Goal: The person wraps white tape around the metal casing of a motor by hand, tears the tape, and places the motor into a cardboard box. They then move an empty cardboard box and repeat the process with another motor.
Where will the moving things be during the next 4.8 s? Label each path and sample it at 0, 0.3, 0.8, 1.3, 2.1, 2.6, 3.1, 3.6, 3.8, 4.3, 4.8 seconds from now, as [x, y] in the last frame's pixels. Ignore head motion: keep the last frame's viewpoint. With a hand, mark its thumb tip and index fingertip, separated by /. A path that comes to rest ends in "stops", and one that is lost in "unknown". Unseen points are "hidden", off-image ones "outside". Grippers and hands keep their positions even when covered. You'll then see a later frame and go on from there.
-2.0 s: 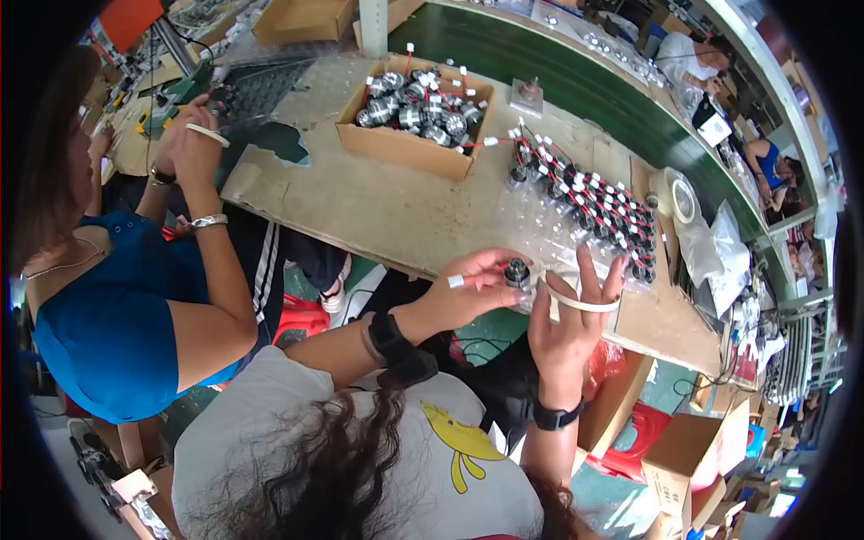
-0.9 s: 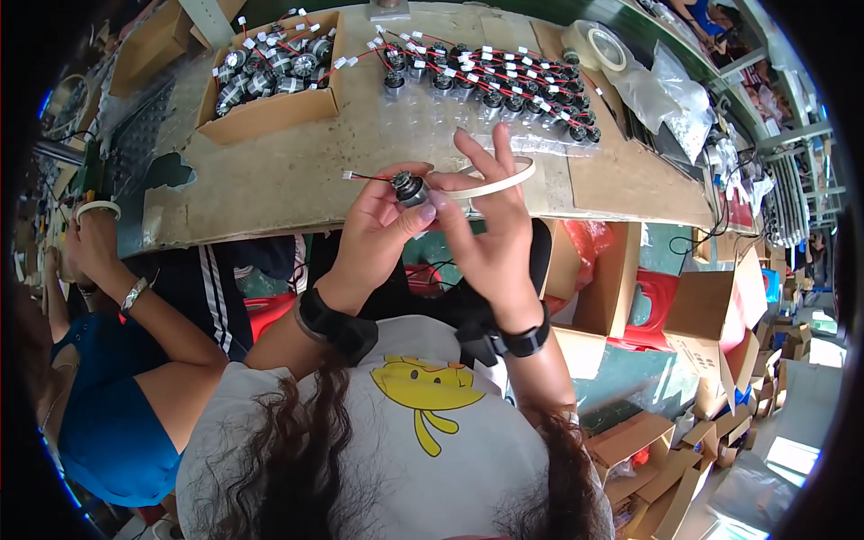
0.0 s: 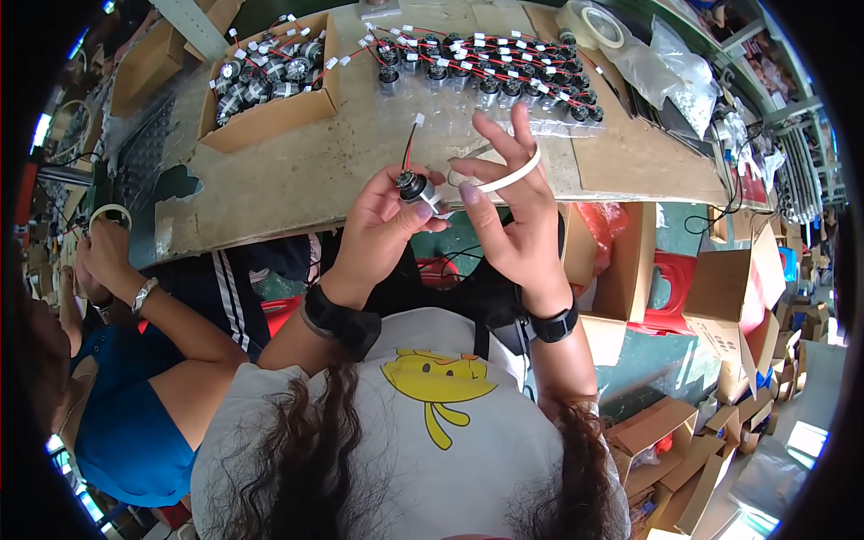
white tape roll: [497, 170] [528, 177] [502, 178] [514, 175] [507, 182] [510, 184] [557, 174] [550, 217] [557, 218] [559, 221] [563, 230]
metal motor with red wire: [417, 190] [422, 195] [417, 190] [421, 193] [421, 195] [426, 200] [414, 194] [354, 171] [269, 103] hidden hidden
metal motor with red wire: [389, 80] [389, 80] [389, 80] [389, 80] [389, 80] [389, 80] [389, 80] [389, 80] [389, 80] [388, 75] [405, 104]
left hand: [420, 203]/[423, 170] [421, 213]/[428, 174] [411, 202]/[429, 171] [411, 206]/[427, 173] [415, 212]/[425, 171] [426, 221]/[434, 176] [413, 210]/[424, 162] [357, 176]/[366, 136] [285, 107]/[266, 75] [384, 75]/[369, 57] [394, 71]/[380, 52]
right hand: [465, 190]/[460, 174] [475, 183]/[472, 169] [456, 186]/[453, 174] [466, 182]/[467, 169] [463, 195]/[458, 183] [462, 212]/[459, 207] [510, 166]/[509, 168] [511, 210]/[511, 210] [518, 213]/[518, 212] [526, 218]/[525, 213] [527, 224]/[526, 222]

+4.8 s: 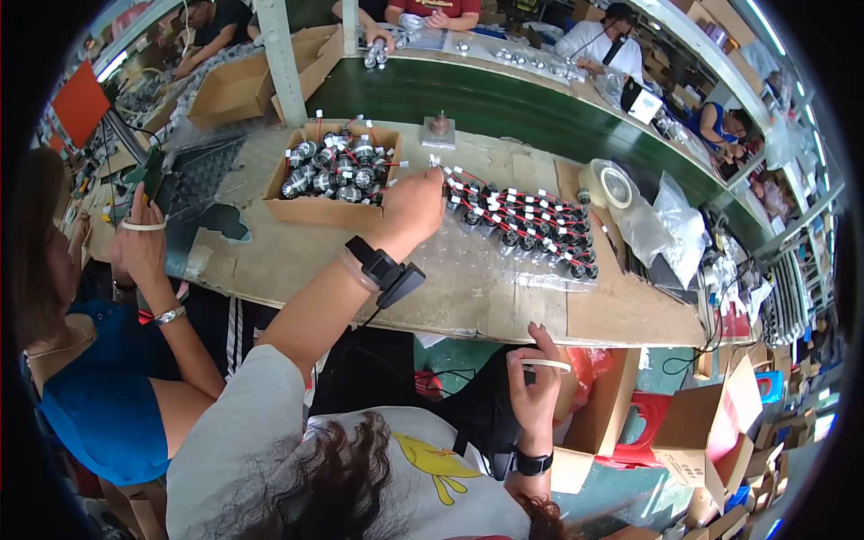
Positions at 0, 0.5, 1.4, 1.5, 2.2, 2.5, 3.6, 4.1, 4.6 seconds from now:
white tape roll: [545, 366] [521, 305] [510, 336] [518, 328] [521, 313] [525, 311] [517, 317] [524, 315] [515, 321]
metal motor with red wire: [446, 242] [456, 284] [461, 296] [462, 293] [462, 290] [442, 293] [455, 312] [451, 297] [459, 313]
left hand: [441, 203]/[435, 183] [438, 277]/[436, 253] [449, 288]/[470, 272] [444, 291]/[466, 275] [465, 308]/[464, 272] [454, 297]/[463, 277] [462, 315]/[460, 302] [463, 307]/[471, 284] [467, 311]/[464, 306]
right hand: [517, 357]/[517, 355] [476, 307]/[495, 278] [473, 314]/[479, 304] [476, 320]/[482, 307] [483, 308]/[482, 299] [490, 310]/[487, 301] [488, 312]/[484, 304] [492, 312]/[490, 300] [483, 315]/[485, 307]

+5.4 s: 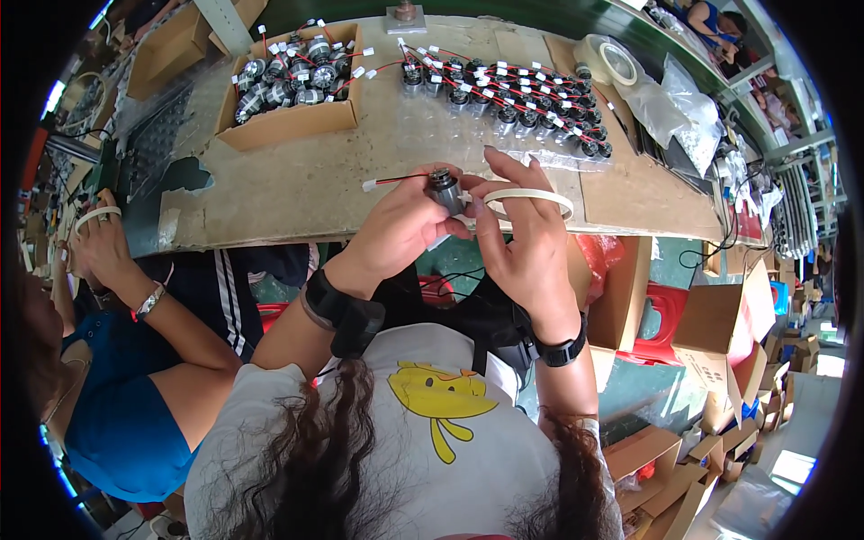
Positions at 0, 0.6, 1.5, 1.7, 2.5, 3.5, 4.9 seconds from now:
white tape roll: [527, 202] [522, 187] [528, 197] [516, 194] [526, 189] [522, 175] [522, 184]
metal motor with red wire: [447, 192] [450, 185] [469, 183] [453, 178] [467, 178] [445, 181] [440, 206]
left hand: [445, 200]/[458, 164] [448, 202]/[454, 166] [466, 201]/[457, 166] [459, 199]/[450, 166] [477, 196]/[476, 164] [447, 194]/[451, 162] [425, 212]/[441, 185]
right hand: [486, 206]/[482, 192] [481, 201]/[478, 190] [485, 193]/[489, 186] [475, 184]/[478, 179] [490, 187]/[492, 183] [475, 189]/[469, 172] [483, 193]/[477, 189]

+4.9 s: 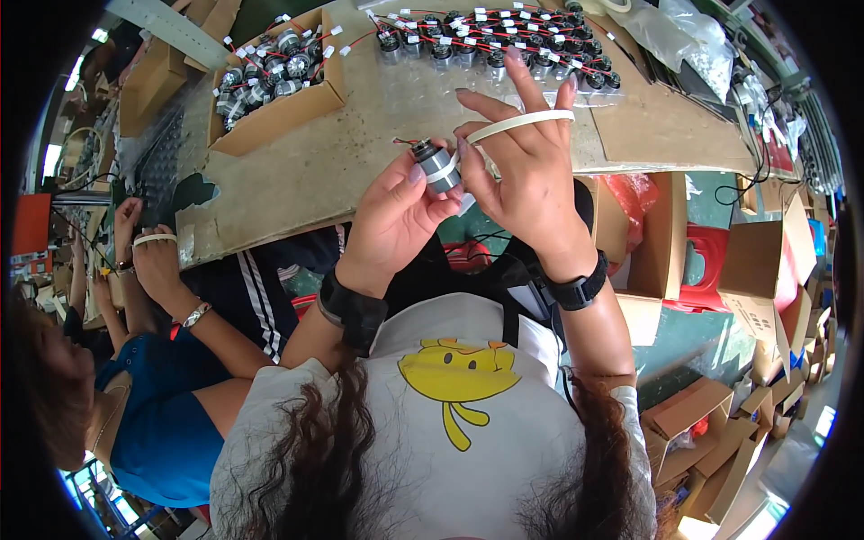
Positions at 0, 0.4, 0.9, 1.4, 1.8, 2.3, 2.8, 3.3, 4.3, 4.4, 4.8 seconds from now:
white tape roll: [520, 127] [531, 129] [494, 124] [505, 138] [507, 128] [503, 140] [512, 138] [505, 145] [527, 137] [521, 137] [504, 134]
right hand: [479, 143]/[472, 140] [461, 145]/[472, 140] [453, 160]/[458, 152] [456, 146]/[466, 148] [464, 158]/[465, 144] [453, 159]/[455, 146] [463, 148]/[466, 139] [463, 174]/[456, 159] [477, 148]/[468, 141] [473, 151]/[465, 143] [461, 162]/[455, 153]

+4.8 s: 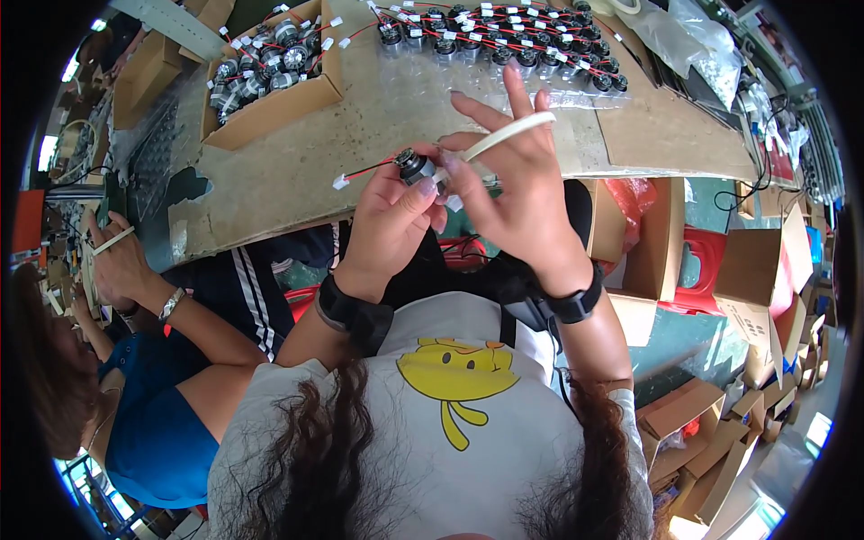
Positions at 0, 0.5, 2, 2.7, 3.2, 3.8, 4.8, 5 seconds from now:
white tape roll: [508, 136] [520, 143] [506, 144] [515, 157] [529, 155] [507, 145] [514, 167] [513, 168]
right hand: [462, 164]/[455, 154] [471, 159]/[469, 151] [465, 170]/[466, 152] [466, 165]/[461, 153] [476, 165]/[472, 153] [466, 177]/[464, 157] [470, 178]/[454, 161] [473, 185]/[460, 167]

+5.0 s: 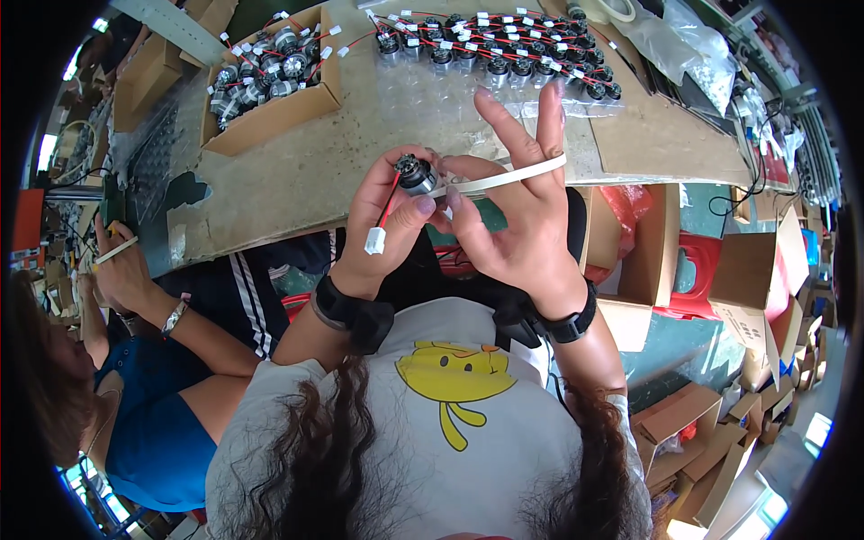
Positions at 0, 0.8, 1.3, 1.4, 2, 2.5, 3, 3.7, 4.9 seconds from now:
white tape roll: [508, 175] [497, 157] [566, 133] [565, 138] [591, 182] [558, 164] [563, 169] [624, 198] [548, 169]
metal motor with red wire: [419, 177] [410, 167] [398, 160] [389, 159] [258, 64] hidden hidden hidden hidden
metal motor with red wire: [441, 58] [441, 58] [441, 58] [441, 58] [441, 58] [441, 58] [441, 58] [441, 58] [472, 156]
left hand: [427, 202]/[425, 150] [424, 186]/[417, 141] [391, 173]/[404, 126] [379, 170]/[396, 125] [271, 67]/[240, 54] [492, 176]/[498, 169] [497, 179]/[500, 178] [441, 65]/[419, 55] [459, 168]/[468, 132]
right hand: [468, 192]/[456, 174] [447, 176]/[447, 164] [523, 139]/[521, 129] [525, 145]/[522, 137] [560, 184]/[559, 181] [522, 183]/[518, 163] [531, 176]/[525, 159] [590, 186]/[587, 183] [514, 173]/[507, 165]

